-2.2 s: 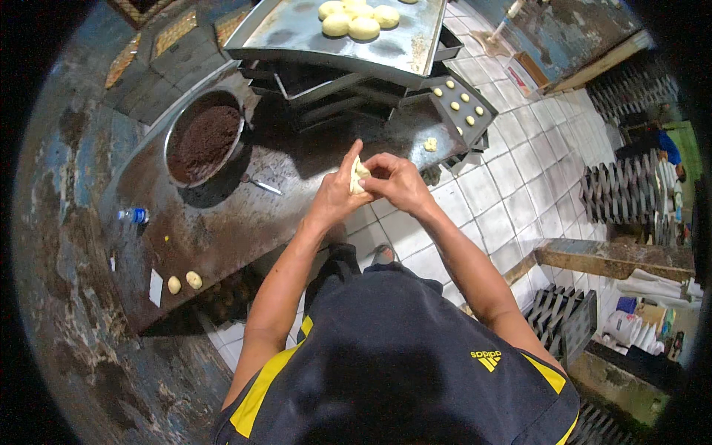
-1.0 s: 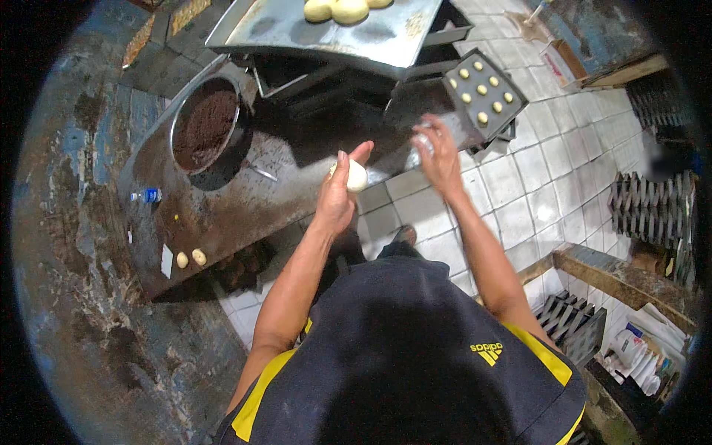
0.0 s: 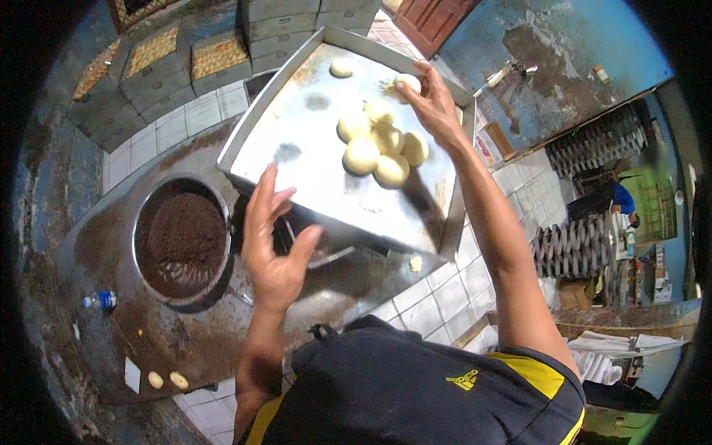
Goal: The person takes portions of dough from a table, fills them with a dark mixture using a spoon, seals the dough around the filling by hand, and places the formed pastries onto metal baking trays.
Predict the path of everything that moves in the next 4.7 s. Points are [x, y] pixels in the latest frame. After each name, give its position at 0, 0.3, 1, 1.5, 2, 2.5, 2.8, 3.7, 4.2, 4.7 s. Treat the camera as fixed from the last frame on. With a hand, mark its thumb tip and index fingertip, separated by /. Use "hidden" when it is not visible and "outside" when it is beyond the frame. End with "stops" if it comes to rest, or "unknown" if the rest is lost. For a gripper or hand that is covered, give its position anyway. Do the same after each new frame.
metal spoon: [245, 298] [245, 298] [245, 298] [245, 298] [245, 298] [232, 302] [224, 305] [213, 264] [187, 276] [192, 312]
pale dough ball: [406, 85] [400, 85] [387, 87] stops
pale dough ball: [414, 148] [414, 148] [414, 148] [444, 248] [345, 314] [245, 302] [230, 310] [185, 333] [172, 318] [195, 304]
left hand: [314, 229]/[271, 173] [218, 241]/[201, 214] [245, 267]/[231, 239] [441, 271]/[451, 254] [329, 340]/[325, 320] [241, 345]/[234, 333] [242, 341]/[239, 330] [192, 333]/[170, 318] [176, 317]/[157, 305] [196, 310]/[185, 298]
right hand: [397, 91]/[406, 77] [382, 85]/[388, 77] [406, 93]/[401, 98] [463, 279]/[477, 258] [366, 337]/[361, 312] [238, 312]/[239, 308] [233, 320]/[220, 306] [220, 270]/[225, 267] [197, 273]/[198, 275] [212, 312]/[212, 316]

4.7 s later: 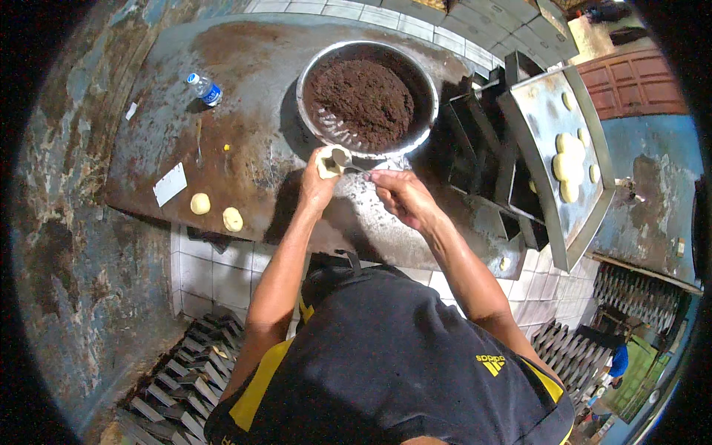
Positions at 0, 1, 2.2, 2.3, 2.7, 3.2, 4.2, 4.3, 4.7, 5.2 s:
metal spoon: [353, 166] [380, 217] stops
pale dough ball: [329, 162] [463, 262] [450, 267] [462, 270] [435, 267] [506, 288] [524, 294] [529, 299] [598, 212] [574, 189]
left hand: [337, 168]/[335, 149] [485, 283]/[490, 262] [463, 275]/[457, 270] [470, 279]/[467, 273] [452, 276]/[441, 277] [520, 276]/[523, 271] [530, 283]/[534, 280] [541, 298]/[543, 282] [550, 264]/[555, 218] [509, 185]/[514, 156]
right hand: [376, 180]/[368, 183] [477, 282]/[482, 268] [500, 269]/[504, 264] [490, 283]/[495, 275] [508, 276]/[506, 269] [500, 299]/[524, 285] [524, 301]/[532, 288] [534, 302]/[528, 288] [596, 209]/[596, 207] [593, 182]/[584, 179]

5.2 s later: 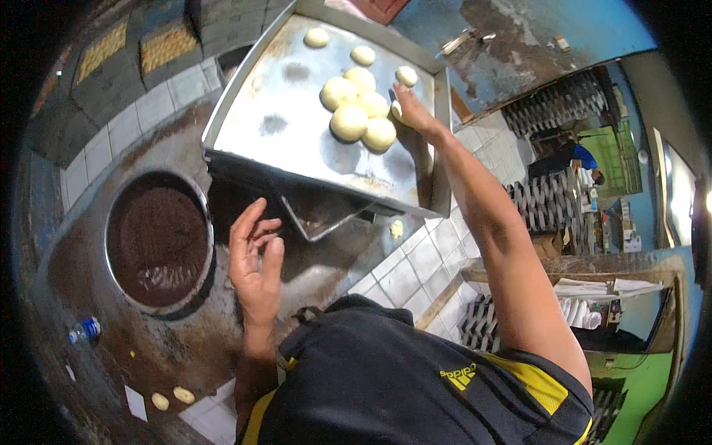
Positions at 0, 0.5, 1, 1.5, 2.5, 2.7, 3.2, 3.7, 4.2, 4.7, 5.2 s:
metal spoon: [255, 302] [255, 302] [255, 302] [255, 302] [195, 263] [195, 261] [169, 293] [246, 286] [258, 297] stops
pale dough ball: [378, 133] [395, 159] [396, 276] [275, 341] [137, 339] [143, 332] [160, 287] [187, 312] [301, 321] [361, 320] [360, 302]
left hand: [278, 239]/[259, 204] [362, 230]/[347, 200] [389, 269]/[386, 273] [288, 341]/[275, 327] [146, 332]/[128, 325] [152, 329]/[134, 322] [169, 289]/[144, 285] [206, 318]/[185, 304] [320, 323]/[313, 312] [371, 323]/[371, 293] [358, 287]/[367, 278]
right hand: [411, 87]/[404, 89] [404, 171]/[406, 162] [397, 293]/[391, 279] [279, 329]/[278, 325] [196, 258]/[199, 257] [197, 257]/[202, 255] [193, 309]/[178, 299] [251, 298]/[253, 285] [336, 331]/[331, 312] [369, 321]/[365, 312] [397, 246]/[397, 236]

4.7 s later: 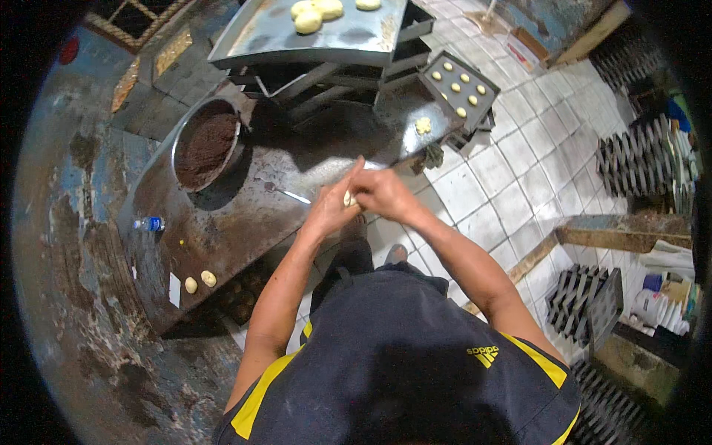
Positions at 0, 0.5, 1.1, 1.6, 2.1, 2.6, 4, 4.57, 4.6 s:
metal spoon: [289, 194] [289, 194] [289, 194] [289, 194] [289, 194] [289, 194] [241, 164] [207, 173] [206, 175]
pale dough ball: [349, 198] [353, 180] [343, 83] [346, 55] [349, 33] stops
pale dough ball: [330, 9] [330, 9] [330, 9] [330, 9] [355, 12] [391, 80] [185, 208] [194, 193] [195, 187]
left hand: [363, 204]/[360, 168] [342, 158]/[367, 159] [318, 94]/[305, 72] [262, 100]/[261, 85] [256, 96]/[255, 83] [369, 70]/[392, 78] [192, 205]/[177, 198] [198, 189]/[181, 190] [199, 184]/[183, 185]
right hand: [354, 195]/[350, 186] [415, 137]/[416, 127] [331, 60]/[332, 65] [352, 47]/[356, 34] [351, 4]/[364, 3] [391, 93]/[396, 69] [236, 165]/[241, 162] [201, 170]/[201, 173] [204, 174]/[201, 173]

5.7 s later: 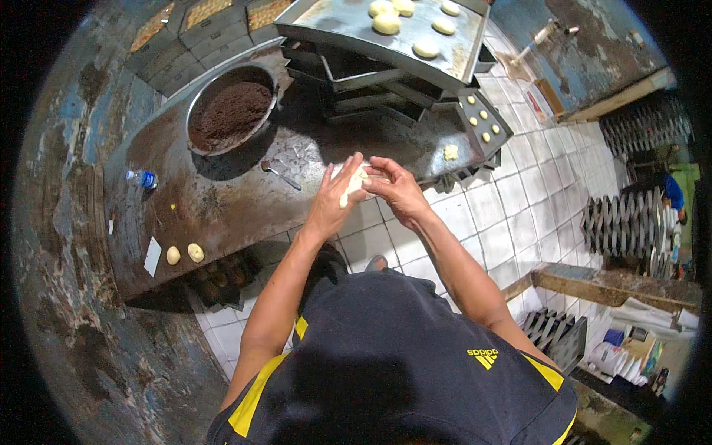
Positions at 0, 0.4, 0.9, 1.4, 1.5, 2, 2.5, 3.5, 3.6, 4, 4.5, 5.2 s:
pale dough ball: [354, 184] [359, 177] [350, 174] [399, 186] [427, 181] [452, 144] [349, 7] [328, 24] stops
pale dough ball: [386, 23] [386, 23] [386, 23] [386, 23] [386, 23] [386, 23] [386, 23] [386, 23] [384, 27] [429, 92] [366, 170] [200, 185]
left hand: [367, 192]/[356, 155] [368, 183]/[369, 143] [365, 174]/[357, 177] [409, 175]/[388, 154] [442, 177]/[408, 140] [439, 122]/[444, 110] [330, 45]/[297, 30] [281, 69]/[277, 56] [300, 71]/[300, 61] [406, 85]/[416, 92] [341, 169]/[338, 166] [220, 187]/[208, 176]
right hand: [365, 181]/[370, 160] [366, 179]/[364, 163] [437, 138]/[432, 133] [465, 149]/[474, 142] [460, 162]/[460, 148] [449, 146]/[444, 131] [340, 17]/[349, 4] [380, 5]/[394, 10] [393, 27]/[409, 25] [425, 109]/[434, 86] [364, 171]/[362, 158] [279, 178]/[281, 177]

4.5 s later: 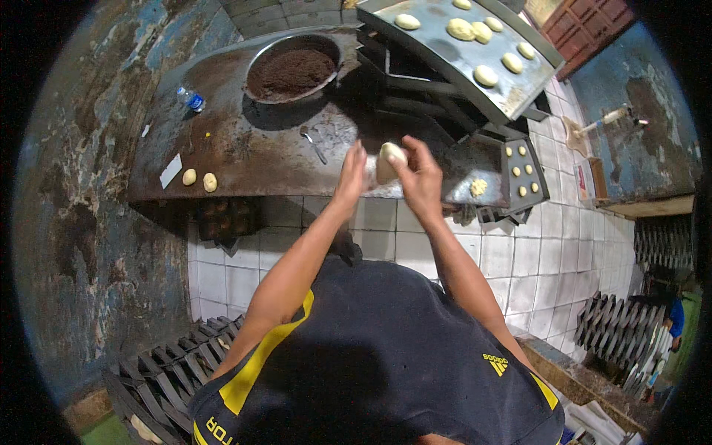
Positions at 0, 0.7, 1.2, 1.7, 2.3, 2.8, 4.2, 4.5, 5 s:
metal spoon: [314, 145] [311, 144] [317, 115] [297, 105] [314, 127] [328, 146] stops
pale dough ball: [388, 162] [237, 117] [234, 98] [271, 82] [337, 133] [398, 173] [449, 59] [433, 21] [426, 16]
left hand: [369, 156]/[369, 153] [258, 130]/[251, 116] [252, 112]/[244, 98] [287, 96]/[274, 84] [356, 158]/[357, 141] [403, 194]/[414, 150] [442, 78]/[454, 79] [393, 43]/[388, 24] [381, 34]/[384, 20]
right hand: [389, 165]/[391, 152] [314, 145]/[317, 145] [313, 108]/[317, 111] [293, 114]/[290, 108] [343, 151]/[337, 129] [401, 180]/[405, 172] [447, 87]/[433, 92] [438, 51]/[443, 40] [457, 18]/[452, 11]

